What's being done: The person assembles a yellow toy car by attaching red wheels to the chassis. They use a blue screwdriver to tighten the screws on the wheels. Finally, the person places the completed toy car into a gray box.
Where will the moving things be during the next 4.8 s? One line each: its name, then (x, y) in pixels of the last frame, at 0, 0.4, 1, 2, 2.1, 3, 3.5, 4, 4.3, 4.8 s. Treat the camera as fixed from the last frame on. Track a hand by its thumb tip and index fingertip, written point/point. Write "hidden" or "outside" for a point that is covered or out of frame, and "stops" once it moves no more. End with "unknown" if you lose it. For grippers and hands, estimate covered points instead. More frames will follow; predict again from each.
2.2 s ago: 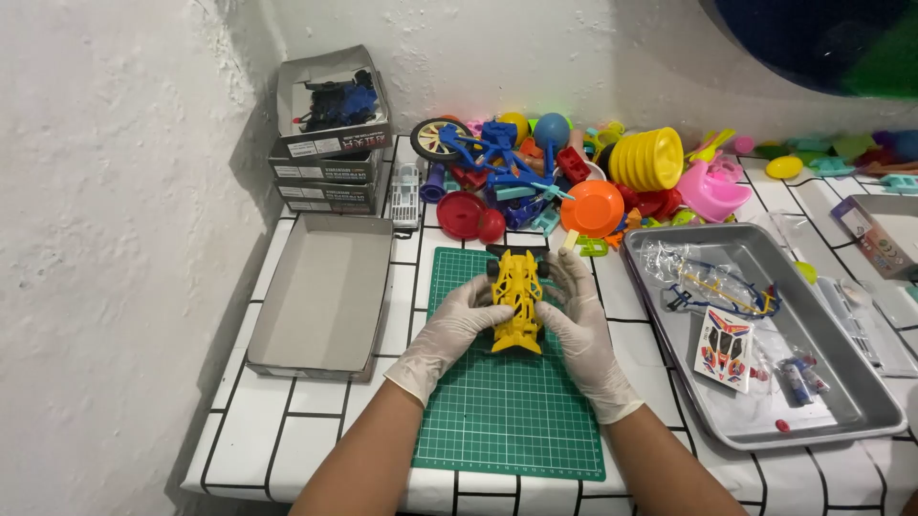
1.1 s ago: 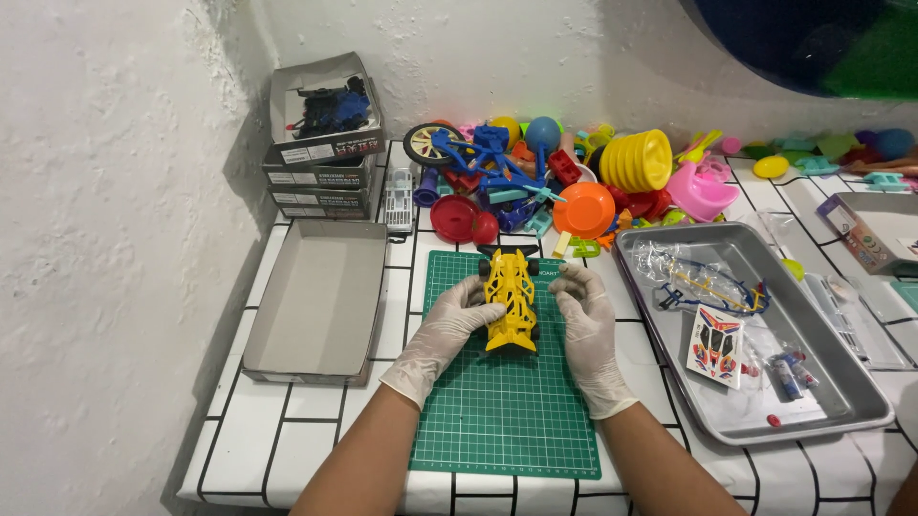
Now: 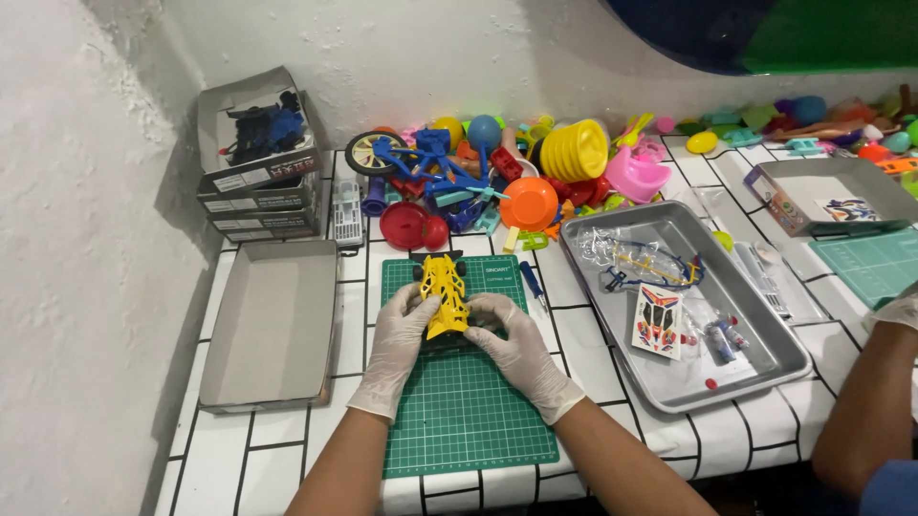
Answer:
yellow toy car body shell: (443, 295) (446, 299) (432, 308) (429, 292) (429, 291) (408, 285) (416, 287) (417, 286) (413, 285) (421, 288)
black toy car chassis: (442, 301) (447, 304) (432, 315) (427, 298) (427, 296) (408, 289) (414, 292) (416, 291) (412, 290) (421, 297)
left hand: (451, 293)/(439, 283) (456, 294)/(443, 282) (438, 307)/(430, 297) (406, 285)/(428, 276) (405, 286)/(424, 279) (396, 282)/(400, 264) (405, 284)/(408, 265) (407, 283)/(410, 266) (405, 280)/(406, 263) (394, 277)/(416, 273)
right hand: (462, 330)/(467, 307) (521, 309)/(507, 320) (640, 354)/(642, 304) (444, 313)/(452, 273) (450, 303)/(455, 271) (442, 317)/(456, 299) (444, 315)/(451, 303) (448, 312)/(450, 304) (452, 311)/(453, 306) (461, 318)/(466, 285)

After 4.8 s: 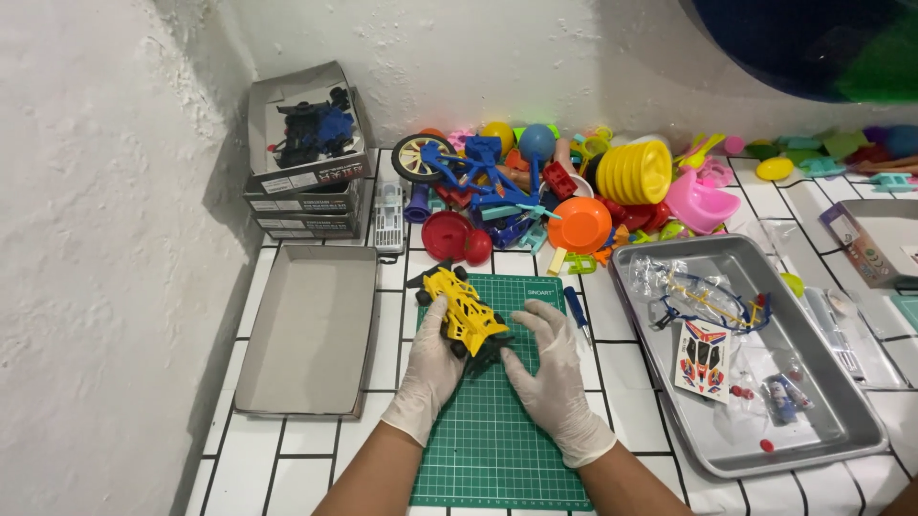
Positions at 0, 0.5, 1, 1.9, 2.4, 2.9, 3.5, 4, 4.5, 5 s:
yellow toy car body shell: (463, 308) (472, 319) (516, 298) (513, 339) stops
black toy car chassis: (463, 318) (468, 326) (461, 320) (469, 326) (475, 326) (473, 325) (474, 327) (480, 334) stops
thin black plastic clip: hidden hidden hidden hidden hidden hidden (622, 315) (502, 345) (489, 336) (493, 336)
left hand: (438, 297)/(459, 291) (440, 301)/(476, 294) (427, 292)/(458, 290) (444, 315)/(463, 306) (453, 316)/(477, 301) (447, 317)/(472, 301) (446, 319)/(470, 306) (462, 321)/(488, 310) (472, 324)/(487, 311) (475, 321)/(483, 311)
right hand: (505, 349)/(514, 315) (502, 348)/(497, 332) (543, 324)/(545, 310) (648, 331)/(640, 317) (658, 329)/(661, 325) (660, 326)/(651, 321) (644, 313)/(636, 296) (505, 351)/(503, 331) (504, 344)/(495, 337) (500, 343)/(498, 330)

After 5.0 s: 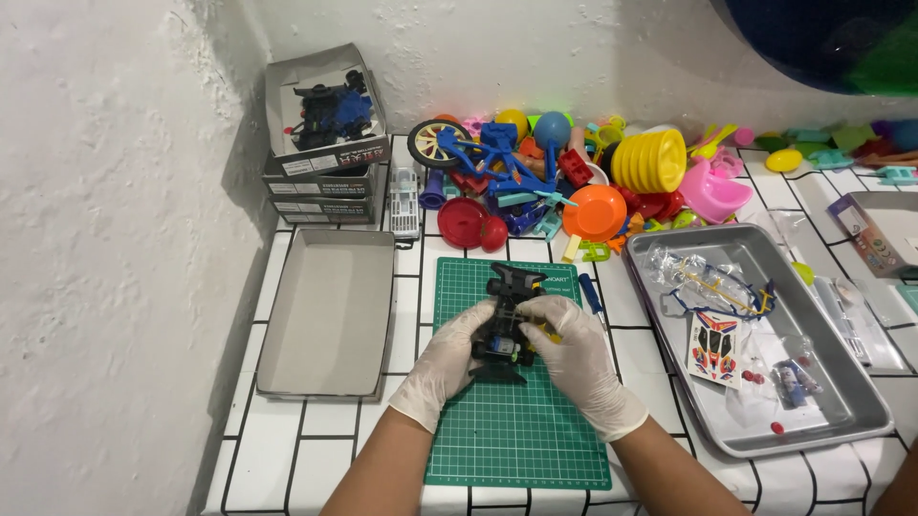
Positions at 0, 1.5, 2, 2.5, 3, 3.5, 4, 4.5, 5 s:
yellow toy car body shell: (546, 334) (546, 334) (546, 334) (520, 306) (520, 304) (531, 290) (490, 303) (498, 304) (491, 300)
black toy car chassis: (505, 322) (510, 319) (477, 296) (459, 294) (465, 299) (467, 299) (485, 310) stops
left hand: (497, 304)/(502, 295) (514, 299)/(507, 292) (463, 277)/(474, 275) (437, 283)/(450, 268) (444, 289)/(462, 275) (442, 286)/(476, 282) (467, 301)/(486, 282) (472, 308)/(484, 289) (490, 303)/(497, 285)
right hand: (521, 326)/(519, 313) (522, 315)/(525, 303) (542, 319)/(553, 286) (513, 356)/(536, 304) (547, 322)/(560, 295) (555, 331)/(568, 296) (506, 362)/(523, 318) (500, 364)/(522, 319) (504, 357)/(513, 312)

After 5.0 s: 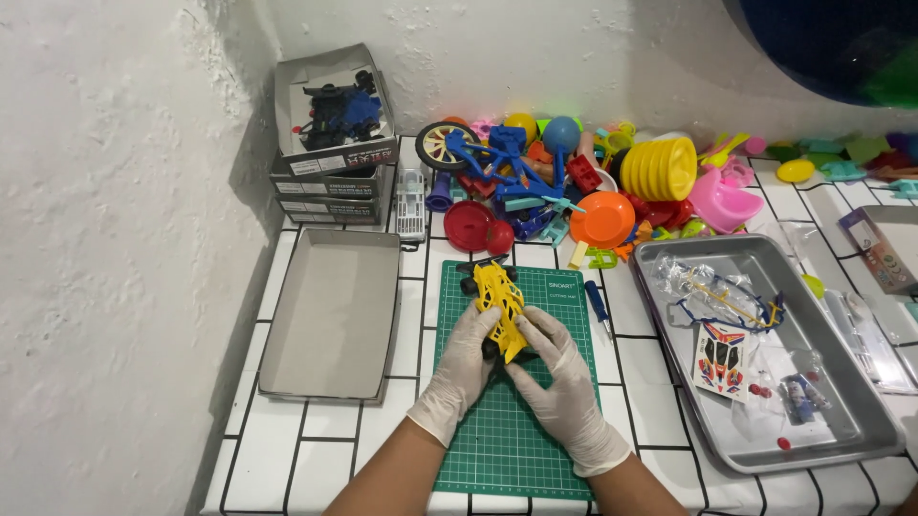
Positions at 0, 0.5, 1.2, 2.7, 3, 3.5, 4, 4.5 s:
yellow toy car body shell: (499, 308) (496, 309) (495, 308) (476, 296) (486, 302) (485, 301) (487, 303) (491, 307)
black toy car chassis: (496, 315) (494, 318) (493, 318) (478, 306) (486, 310) stops
left hand: (496, 308)/(504, 290) (488, 303)/(495, 297) (506, 304)/(498, 298) (485, 287)/(471, 282) (484, 297)/(485, 287) (485, 297)/(486, 291) (487, 297)/(491, 289) (499, 300)/(489, 297)
right hand: (509, 364)/(520, 318) (523, 340)/(518, 316) (517, 337)/(510, 319) (508, 351)/(512, 349) (515, 346)/(518, 344) (519, 344)/(525, 340) (522, 344)/(521, 322) (520, 347)/(520, 331)

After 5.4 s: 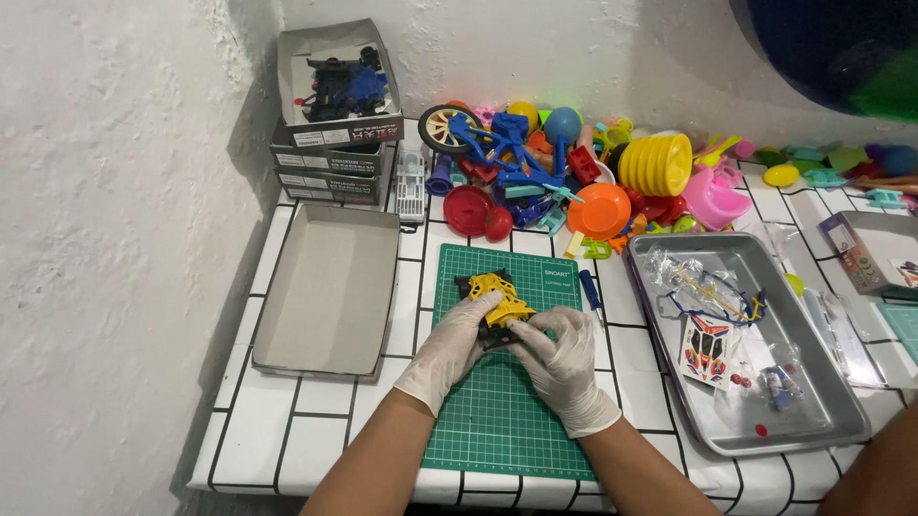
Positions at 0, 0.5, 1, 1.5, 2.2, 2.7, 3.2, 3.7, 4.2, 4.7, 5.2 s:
black toy car chassis: (493, 307) (491, 305) (490, 303) (494, 305) (493, 302) (496, 307) (501, 307) (498, 307) (495, 301) (517, 300) (486, 314)
left hand: (512, 287)/(498, 289) (505, 285)/(493, 286) (506, 285)/(493, 285) (505, 287)/(496, 285) (503, 283)/(495, 281) (506, 287)/(499, 287) (512, 288)/(504, 290) (511, 289)/(500, 289) (503, 296)/(500, 276) (524, 318)/(507, 291) (494, 319)/(478, 297)
right hand: (512, 338)/(512, 322) (511, 332)/(512, 316) (509, 328)/(516, 318) (511, 330)/(513, 318) (515, 329)/(523, 313) (512, 336)/(506, 326) (516, 337)/(508, 330) (513, 340)/(509, 329) (561, 321)/(546, 297) (524, 343)/(529, 289) (670, 341)/(680, 315)

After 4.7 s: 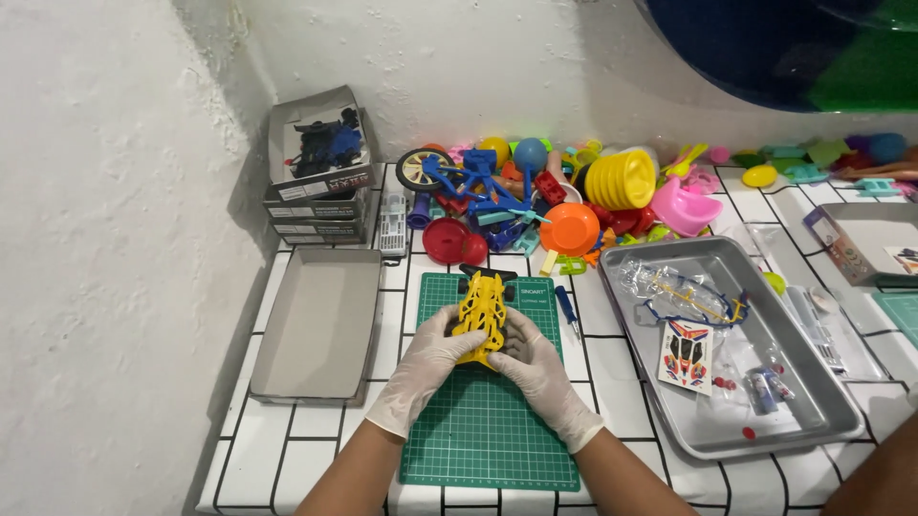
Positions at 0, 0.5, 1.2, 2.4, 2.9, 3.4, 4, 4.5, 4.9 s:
yellow toy car body shell: (480, 318) (455, 326) (456, 333) (472, 341) (485, 341) (485, 345) (480, 355) (478, 348) (474, 343)
black toy car chassis: (482, 317) (455, 331) (455, 337) (479, 348) (493, 352) (490, 350) (478, 350) (477, 344) (474, 339)
colorful sticker sheet: (686, 354) (686, 354) (734, 342) (670, 333) stops
small red wheel: (719, 381) (719, 381) hidden hidden hidden hidden (577, 329) (513, 298) (512, 294)
left hand: (486, 332)/(476, 309) (459, 335)/(449, 318) (459, 341)/(452, 327) (468, 340)/(468, 333) (471, 342)/(493, 342) (479, 352)/(490, 325) (500, 347)/(489, 332) (497, 338)/(486, 321) (493, 331)/(486, 317)
right hand: (486, 356)/(496, 306) (632, 345)/(642, 319) (752, 334)/(768, 318) (721, 383)/(719, 369) (725, 379)/(720, 376) (727, 374)/(724, 370) (582, 338)/(572, 325) (510, 302)/(508, 286) (509, 304)/(509, 288)

